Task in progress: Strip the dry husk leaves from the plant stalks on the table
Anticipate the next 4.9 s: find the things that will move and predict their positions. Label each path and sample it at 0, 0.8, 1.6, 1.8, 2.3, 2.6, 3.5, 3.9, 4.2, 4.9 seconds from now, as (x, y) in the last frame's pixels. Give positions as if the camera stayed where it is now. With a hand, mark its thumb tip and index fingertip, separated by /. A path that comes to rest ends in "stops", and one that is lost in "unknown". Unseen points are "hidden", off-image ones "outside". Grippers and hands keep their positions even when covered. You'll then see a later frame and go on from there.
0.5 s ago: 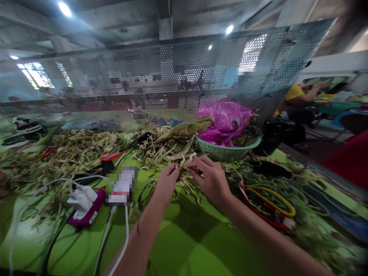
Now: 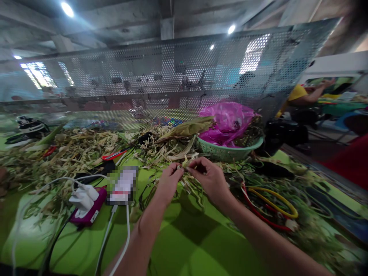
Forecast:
left hand: (184, 169)/(185, 171) (186, 172)/(188, 172) (185, 171)/(184, 174) (186, 170)/(183, 174) (187, 169)/(183, 172) (184, 169)/(181, 173) (188, 174)/(186, 174) (186, 175)/(184, 177) (187, 175)/(185, 179) (186, 175)/(183, 180)
right hand: (188, 168)/(191, 168) (191, 164)/(190, 163) (189, 167)/(187, 168) (190, 168)/(186, 167) (189, 170)/(185, 169) (189, 173)/(183, 172) (190, 169)/(188, 171) (190, 170)/(189, 174) stops

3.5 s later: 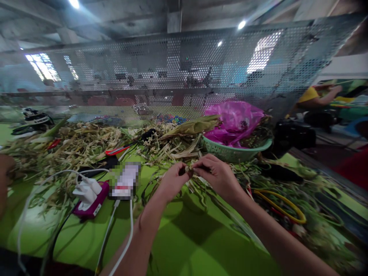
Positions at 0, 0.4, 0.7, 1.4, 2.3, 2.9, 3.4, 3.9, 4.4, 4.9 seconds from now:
left hand: (193, 173)/(190, 173) (191, 174)/(188, 175) (191, 174)/(189, 178) (191, 174)/(188, 178) (190, 177)/(187, 181) (190, 177)/(190, 178) (191, 179)/(191, 180) (193, 177)/(190, 179) (190, 173)/(190, 168) (191, 170)/(191, 171)

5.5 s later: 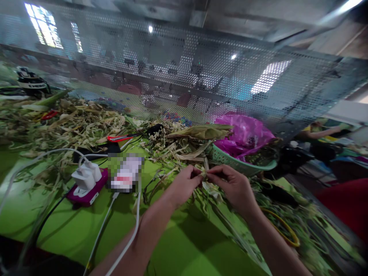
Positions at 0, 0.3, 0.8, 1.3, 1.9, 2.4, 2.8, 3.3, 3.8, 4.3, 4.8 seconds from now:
left hand: (202, 177)/(202, 177) (202, 177)/(201, 177) (203, 177)/(200, 178) (202, 173)/(199, 175) (203, 172)/(201, 175) (206, 175)/(202, 177) (204, 175)/(203, 176) (207, 180)/(206, 180) (202, 171)/(200, 172) (202, 169)/(198, 170) (202, 171)/(200, 173)

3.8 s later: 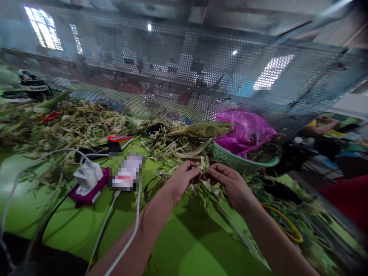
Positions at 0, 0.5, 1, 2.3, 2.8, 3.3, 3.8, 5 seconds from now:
dry husk strip bundle: (205, 171) (204, 170) (203, 173) (196, 169) (197, 167) (199, 168) (199, 170) (197, 175)
left hand: (202, 168)/(200, 169) (202, 167)/(198, 168) (202, 168)/(200, 170) (198, 161)/(191, 166) (201, 162)/(195, 166) (202, 170)/(200, 169) (201, 169)/(197, 171) (198, 166)/(196, 168)
right hand: (209, 168)/(208, 175) (210, 166)/(210, 170) (204, 173)/(205, 175) (194, 173)/(197, 177) (192, 171)/(195, 172) (197, 172)/(200, 176) (198, 175)/(202, 180) (198, 185)/(201, 188)

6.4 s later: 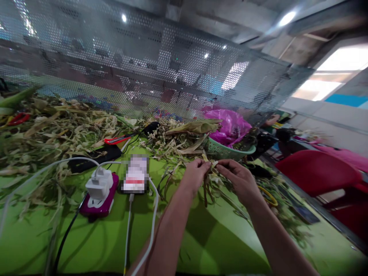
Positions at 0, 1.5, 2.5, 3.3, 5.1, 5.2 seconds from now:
left hand: (213, 161)/(209, 169) (218, 165)/(213, 173) (219, 166)/(215, 170) (210, 159)/(208, 165) unknown
right hand: (217, 165)/(215, 164) (212, 156)/(212, 159) (216, 156)/(218, 159) (214, 164)/(214, 167) stops

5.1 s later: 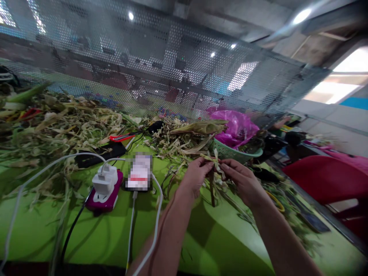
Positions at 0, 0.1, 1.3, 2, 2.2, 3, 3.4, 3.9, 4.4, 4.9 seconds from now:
dry husk strip bundle: (216, 167) (216, 167) (216, 169) (215, 167) (213, 166) (215, 166) (212, 165) stops
right hand: (221, 165)/(218, 164) (221, 165)/(218, 165) (219, 161)/(217, 161) (219, 158)/(219, 156) (220, 160)/(218, 157) (221, 162)/(221, 164) (221, 159)/(224, 157) (212, 166)/(213, 169) (214, 164)/(214, 160) (215, 159)/(217, 160)

